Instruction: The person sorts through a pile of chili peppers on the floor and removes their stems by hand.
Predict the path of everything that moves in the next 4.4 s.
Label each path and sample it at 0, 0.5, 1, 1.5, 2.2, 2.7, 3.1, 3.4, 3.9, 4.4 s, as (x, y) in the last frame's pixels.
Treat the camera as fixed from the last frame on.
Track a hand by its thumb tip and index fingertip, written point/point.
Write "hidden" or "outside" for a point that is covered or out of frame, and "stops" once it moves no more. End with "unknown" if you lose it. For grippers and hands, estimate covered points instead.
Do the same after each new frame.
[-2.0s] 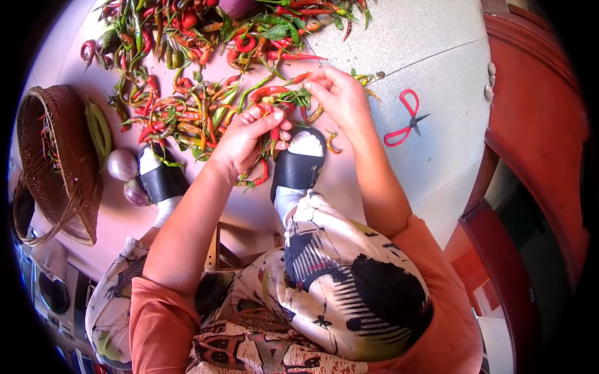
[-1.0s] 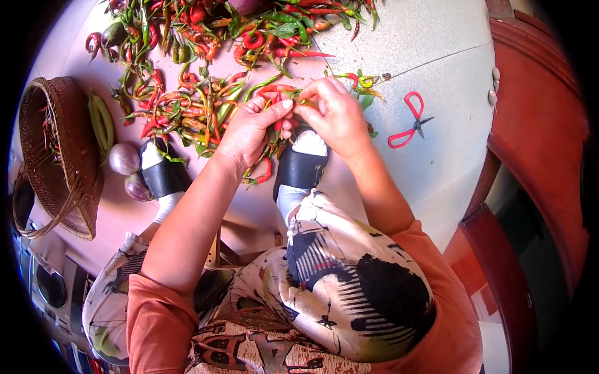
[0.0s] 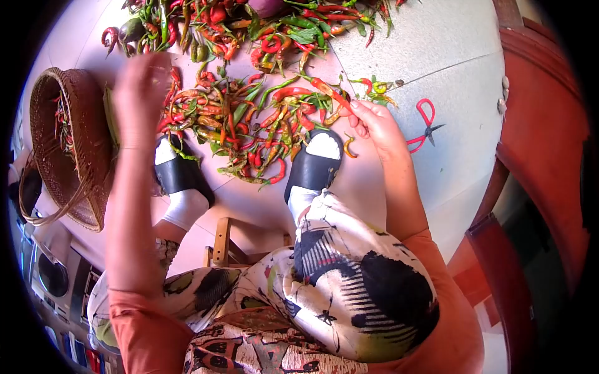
long straight red chili: (329, 92) (340, 94) (349, 89) (343, 85) (322, 87) (290, 108) (288, 126) (266, 131) (268, 136) (270, 141)
blemished red-orange chili: (292, 93) (298, 97) (295, 95) (297, 103) (278, 120) hidden hidden hidden hidden hidden
slim red chili: hidden hidden hidden hidden hidden (304, 46) (303, 47) (299, 84) (296, 114) (284, 129)
left hand: (163, 64)/(160, 55) (280, 102)/(285, 90) (284, 98)/(281, 91) (311, 122)/(302, 115) (272, 125)/(266, 115) (271, 90)/(290, 82) (278, 97)/(285, 98) (274, 101)/(277, 102) (289, 114)/(295, 115) (261, 113)/(289, 105)
right hand: (352, 103)/(342, 114) (359, 110)/(350, 118) (365, 106)/(352, 114) (350, 110)/(339, 107) (334, 111)/(317, 113) (322, 112)/(314, 116) (311, 56)/(311, 43) (309, 96)/(307, 88) (310, 117)/(307, 112) (305, 99)/(305, 98)

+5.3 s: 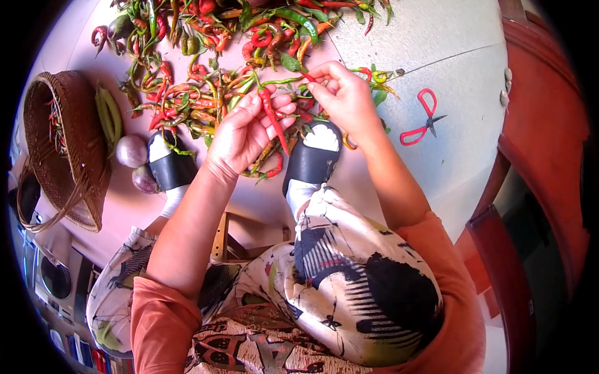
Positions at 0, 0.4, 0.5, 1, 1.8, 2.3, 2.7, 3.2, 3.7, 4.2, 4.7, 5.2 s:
long straight red chili: (273, 120) (267, 124) (261, 126) (268, 131) hidden hidden hidden hidden hidden hidden hidden hidden
long orange chili: (318, 31) (318, 31) (322, 28) (383, 64) (260, 102) stops
short red chili: hidden hidden hidden hidden (290, 47) (303, 56) (340, 50) (302, 80) (269, 106) hidden hidden hidden
curved orange-green chili: hidden hidden hidden hidden hidden hidden hidden hidden hidden (283, 33) (327, 45) (297, 22)
curled red chili: hidden hidden hidden hidden hidden hidden (258, 38) (258, 38) (258, 38) (247, 45) (274, 55) (274, 112)
left hand: (255, 96)/(274, 90) (243, 85)/(273, 91) (245, 85)/(268, 99) (280, 98)/(286, 102) (28, 123)/(32, 116) (85, 60)/(77, 53) (252, 80)/(255, 70) (295, 83)/(298, 76) (270, 83)/(281, 77) (253, 45)/(241, 34) (283, 58)/(275, 43) (284, 115)/(277, 110)
right hand: (313, 89)/(312, 80) (309, 64)/(302, 55) (308, 56)/(302, 49) (391, 64)/(392, 61) (299, 48)/(296, 40) (305, 57)/(307, 47) (348, 47)/(343, 46) (313, 76)/(305, 73) (279, 110)/(279, 100) (284, 44)/(297, 32) (330, 48)/(324, 42) (296, 29)/(310, 17)

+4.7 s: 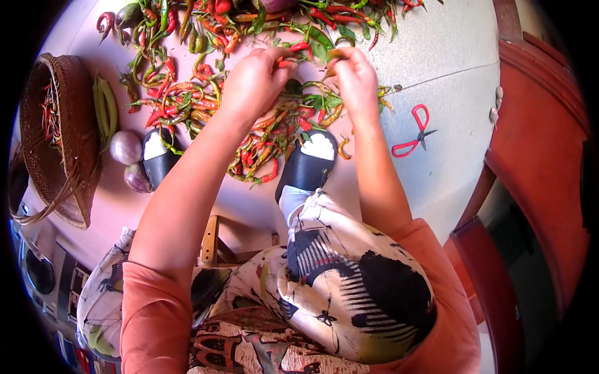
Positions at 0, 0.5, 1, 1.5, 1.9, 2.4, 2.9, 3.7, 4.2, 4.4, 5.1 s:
thick green chili: (320, 37) (320, 38) (320, 39) (321, 40) (322, 58) (133, 82) hidden hidden hidden hidden hidden
curved orange-green chili: (334, 58) (308, 32) (318, 45) (276, 105) (278, 111) hidden hidden hidden hidden hidden hidden
curled red chili: (285, 64) (279, 119) (271, 124) (262, 129) (262, 127) hidden hidden hidden hidden hidden hidden
curved bright red chili: hidden hidden hidden (323, 17) (323, 17) (323, 17) (321, 28) (333, 30) (382, 44) (376, 46) (343, 67)
left hand: (292, 67)/(285, 51) (287, 123)/(280, 117) (280, 93)/(283, 98) (250, 82)/(284, 98) (270, 91)/(287, 92) (107, 69)/(122, 59) unknown
right hand: (337, 61)/(331, 54) (307, 39)/(320, 29) (314, 53)/(322, 42) (323, 49)/(328, 39) (322, 71)/(329, 64) (361, 43)/(361, 37) (316, 34)/(328, 27) (339, 44)/(344, 34) (365, 52)/(369, 48) (369, 60)/(367, 52) (333, 77)/(336, 66)

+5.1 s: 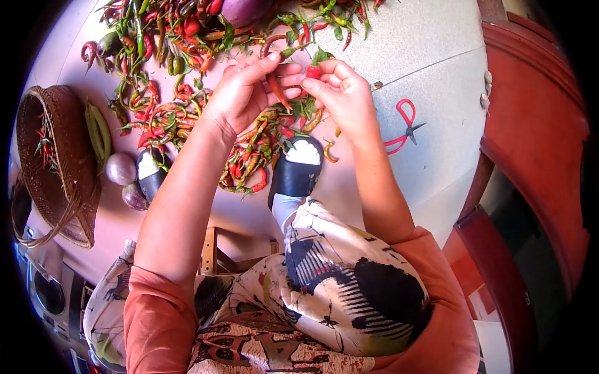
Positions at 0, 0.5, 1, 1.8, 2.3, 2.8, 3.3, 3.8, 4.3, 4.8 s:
curved bright red chili: (313, 73) (265, 86) (257, 90) (256, 94) (241, 89) (212, 106) (223, 100) hidden hidden hidden
slender dark red chili: (276, 89) (258, 96) (252, 101) (251, 105) (236, 100) (209, 117) (220, 111) hidden hidden hidden
slim green chili: hidden hidden hidden hidden hidden (247, 46) (249, 80) hidden hidden hidden
olive green chili: hidden hidden hidden hidden hidden hidden hidden (287, 33) (305, 52) (247, 83)
left hand: (273, 53)/(283, 59) (257, 61)/(266, 71) (251, 66)/(257, 76) (250, 73)/(260, 79) (229, 70)/(243, 77) (200, 93)/(210, 91) (209, 87)/(221, 81) unknown
right hand: (303, 84)/(306, 72) (320, 35)/(316, 28) (303, 28)/(309, 22) (321, 53)/(324, 45) (292, 33)/(301, 25) (256, 49)/(257, 40) (248, 91)/(250, 80) (295, 34)/(292, 24) (315, 52)/(308, 50) (334, 22)/(338, 15)

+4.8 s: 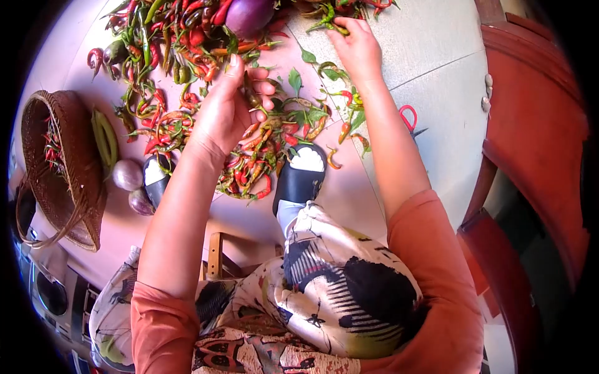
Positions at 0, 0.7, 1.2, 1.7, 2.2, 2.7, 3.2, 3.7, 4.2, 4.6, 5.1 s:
curved light green chili: (328, 21) (320, 23) (341, 66) (288, 99) (274, 86) (274, 87) (269, 88) (278, 85) (96, 102) (217, 97) (223, 100)
long wrinkled orange-red chili: hidden (366, 25) (366, 25) (366, 25) (366, 25) (366, 25) (380, 48) (309, 71) (120, 75) (263, 86) (280, 87)
left hand: (235, 59)/(264, 74) (248, 78)/(251, 83) (260, 87)/(264, 87) (287, 97)/(291, 89) (267, 90)/(280, 89) (292, 94)/(300, 88) (294, 92)/(304, 98) (302, 91)/(309, 89) (129, 93)/(126, 77) (258, 105)/(259, 90) (255, 102)/(267, 97)
right hand: (334, 31)/(338, 24) (310, 39)/(324, 36) (347, 56)/(337, 55) (350, 48)/(346, 45) (346, 63)/(347, 69) (306, 97)/(299, 96) (387, 42)/(382, 43) (311, 79)/(304, 71) (338, 32)/(335, 24) (285, 64)/(278, 59) (290, 64)/(285, 56)

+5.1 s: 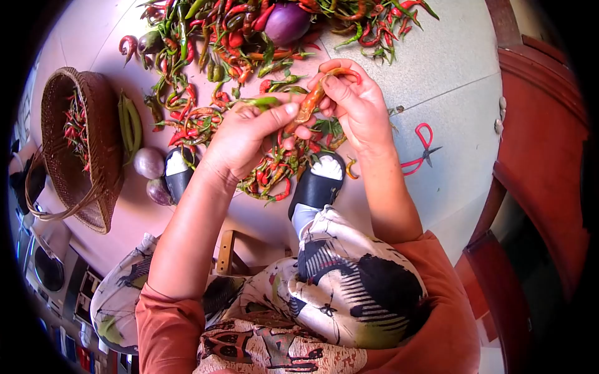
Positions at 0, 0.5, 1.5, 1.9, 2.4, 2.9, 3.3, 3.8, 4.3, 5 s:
long wrinkled orange-red chili: (314, 96) (321, 119) (321, 119) hidden hidden hidden hidden hidden hidden hidden
thin dark red-green chili: hidden hidden (313, 74) (301, 90) (334, 83) (321, 77) (303, 71) (316, 80) (308, 79) (318, 84)
thin orange-brown chili: hidden hidden (390, 33) (389, 52) (350, 79) (374, 72) hidden hidden hidden hidden
left hand: (293, 107)/(302, 104) (61, 116)/(62, 119) (301, 89)/(307, 83) (301, 106)/(296, 104) (336, 99)/(342, 95) (324, 91)/(330, 76) (307, 83)/(316, 73) (314, 94)/(325, 87) (308, 95)/(315, 84) (318, 96)/(312, 77)
right hand: (327, 77)/(322, 69) (369, 63)/(371, 54) (388, 39)/(395, 40) (385, 65)/(387, 71) (343, 108)/(339, 104) (365, 95)/(362, 89) (404, 49)/(405, 47) (400, 44)/(409, 42) (425, 40)/(424, 40) (413, 58)/(407, 60)

